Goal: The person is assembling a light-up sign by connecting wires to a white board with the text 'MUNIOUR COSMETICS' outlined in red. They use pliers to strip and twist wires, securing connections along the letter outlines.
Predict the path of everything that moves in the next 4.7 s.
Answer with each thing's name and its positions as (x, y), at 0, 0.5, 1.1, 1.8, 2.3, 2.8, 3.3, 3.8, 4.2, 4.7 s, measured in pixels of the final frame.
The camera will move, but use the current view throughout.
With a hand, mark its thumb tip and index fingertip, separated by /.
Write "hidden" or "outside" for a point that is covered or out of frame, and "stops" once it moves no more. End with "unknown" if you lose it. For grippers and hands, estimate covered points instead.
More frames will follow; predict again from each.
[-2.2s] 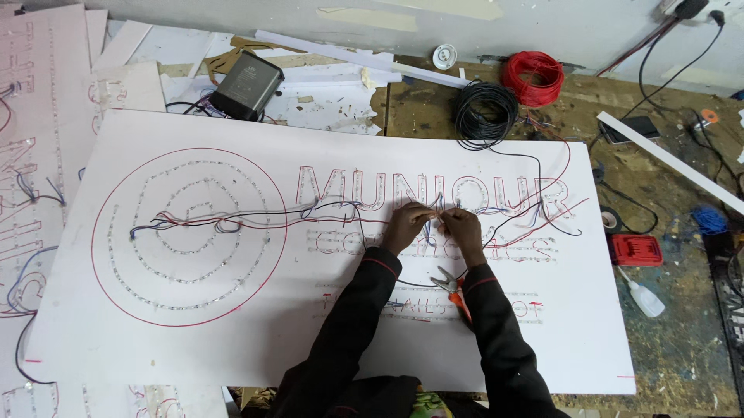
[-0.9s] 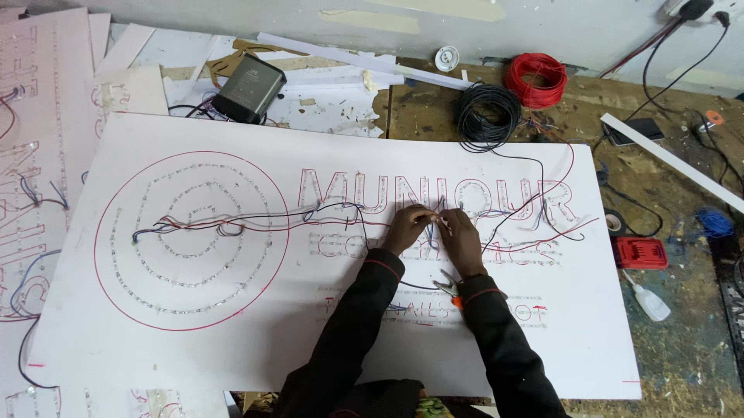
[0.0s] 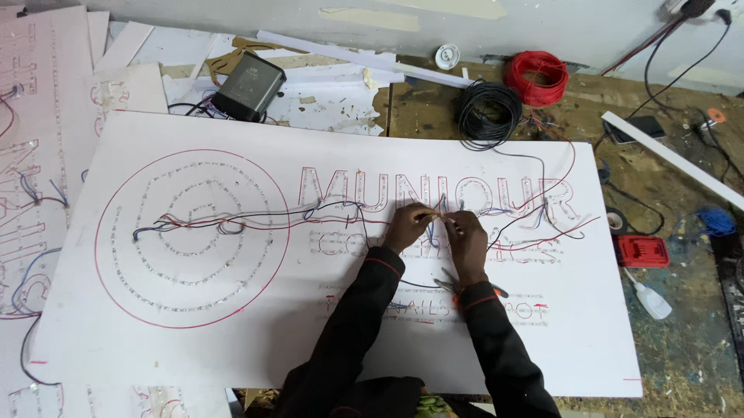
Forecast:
long red wire: (438, 216) (437, 215) (438, 214) (439, 213) (438, 216) (437, 216) (426, 220) (421, 218) (419, 224) (422, 225)
left hand: (436, 212)/(439, 209) (434, 212)/(439, 209) (435, 210)/(439, 207) (434, 214)/(441, 209) (436, 212)/(441, 211) (429, 206)/(437, 210) (418, 228)/(420, 217) (422, 229)/(421, 218) (420, 229)/(418, 226) (423, 228)/(420, 225)
right hand: (444, 216)/(448, 215) (441, 216)/(438, 219) (441, 219)/(444, 214) (444, 213)/(440, 217) (442, 213)/(441, 213) (439, 216)/(434, 223) (430, 227)/(428, 227) (425, 221)/(425, 218) (421, 220)/(426, 223) (426, 229)/(423, 227)

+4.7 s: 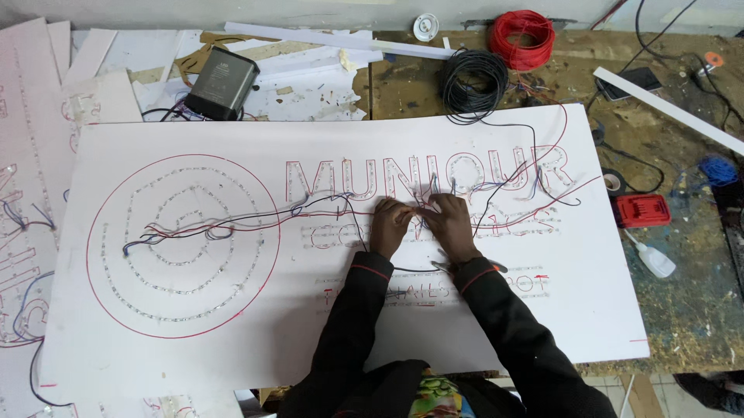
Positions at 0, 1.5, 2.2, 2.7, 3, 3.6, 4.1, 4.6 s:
long black wire: (415, 271) (415, 271) (415, 271) (420, 269) (415, 263) (418, 241) (432, 229) (435, 233)
left hand: (417, 213)/(414, 210) (396, 211)/(409, 198) (400, 204)/(406, 194) (406, 273)/(402, 257) (386, 263)/(381, 262) (404, 239)/(397, 239) (409, 196)/(408, 199) (428, 188)/(414, 202)
right hand: (420, 214)/(417, 212) (427, 220)/(429, 222) (420, 220)/(425, 219) (472, 248)/(475, 249) (454, 237)/(456, 240) (444, 234)/(436, 240) (479, 204)/(469, 211) (460, 195)/(456, 207)

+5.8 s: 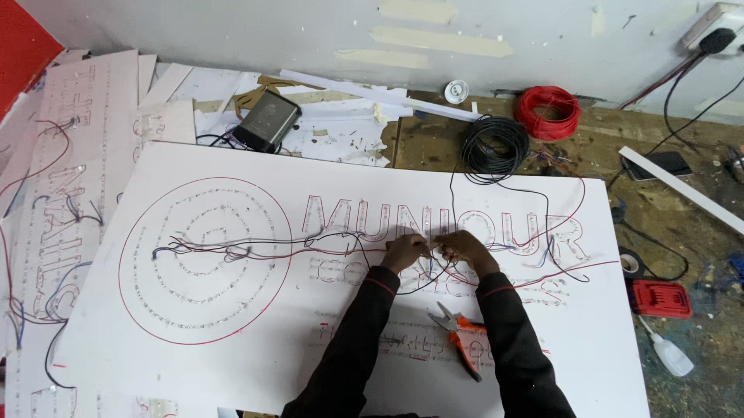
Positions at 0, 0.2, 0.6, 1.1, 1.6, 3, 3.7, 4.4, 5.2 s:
long red wire: (431, 252) (431, 252) (431, 252) (431, 252) (431, 252) (446, 259) (426, 258) stops
long black wire: (421, 287) (426, 290) (424, 284) (425, 292) (424, 315) (443, 283) (438, 304) (442, 259) (422, 253)
left hand: (430, 242)/(429, 240) (433, 243)/(431, 240) (429, 241)/(428, 245) (425, 239)/(427, 239) (416, 229)/(422, 218) (442, 257)/(439, 260) (423, 271)/(429, 259) (414, 254)/(416, 258) (418, 252)/(423, 253)
right hand: (431, 237)/(434, 245) (448, 245)/(446, 249) (437, 242)/(434, 244) (456, 243)/(451, 247) (440, 275)/(443, 273) (485, 263)/(488, 257) (513, 264)/(513, 271) (582, 242)/(566, 243) (422, 259)/(425, 263)

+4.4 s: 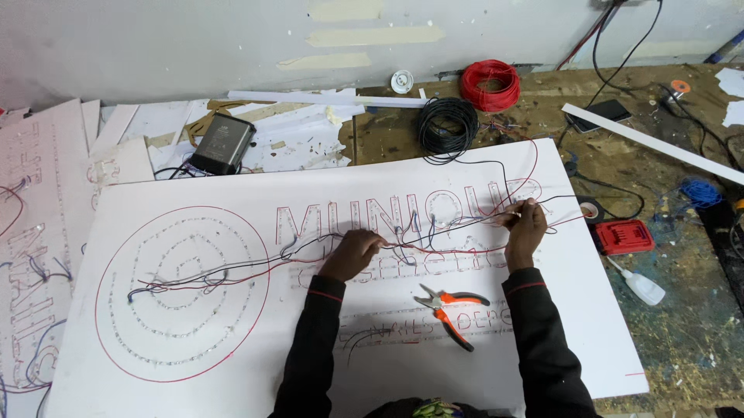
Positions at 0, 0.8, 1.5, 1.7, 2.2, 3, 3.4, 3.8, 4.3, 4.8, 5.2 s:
long black wire: (409, 242) (392, 240) stops
left hand: (380, 242)/(384, 246) (387, 240)/(391, 240) (394, 237)/(394, 237) (403, 241)/(392, 240) (397, 246)/(390, 243) (395, 247)/(389, 242) (394, 243)/(390, 241) (392, 247)/(390, 240) (395, 243)/(395, 238) (395, 239)/(396, 241) (395, 246)/(395, 244)
right hand: (532, 198)/(518, 202) (391, 246)/(395, 249) (393, 236)/(396, 235) (395, 234)/(396, 233) (393, 236)/(396, 232) (395, 239)/(395, 233) (392, 231)/(397, 229) (392, 234)/(395, 231) (393, 231)/(398, 231) (391, 244)/(397, 241) (395, 238)/(397, 238)

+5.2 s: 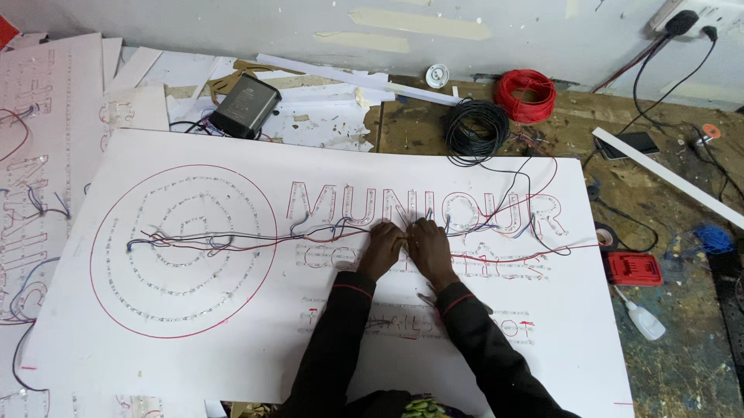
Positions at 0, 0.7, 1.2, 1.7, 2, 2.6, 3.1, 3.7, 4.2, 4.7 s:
right hand: (407, 233)/(409, 234) (419, 223)/(417, 224) (412, 242)/(414, 237) (403, 241)/(408, 242) (407, 233)/(408, 228) (413, 228)/(417, 232) (416, 239)/(413, 239) (409, 239)/(405, 240) (409, 231)/(411, 234) (420, 234)/(417, 233)

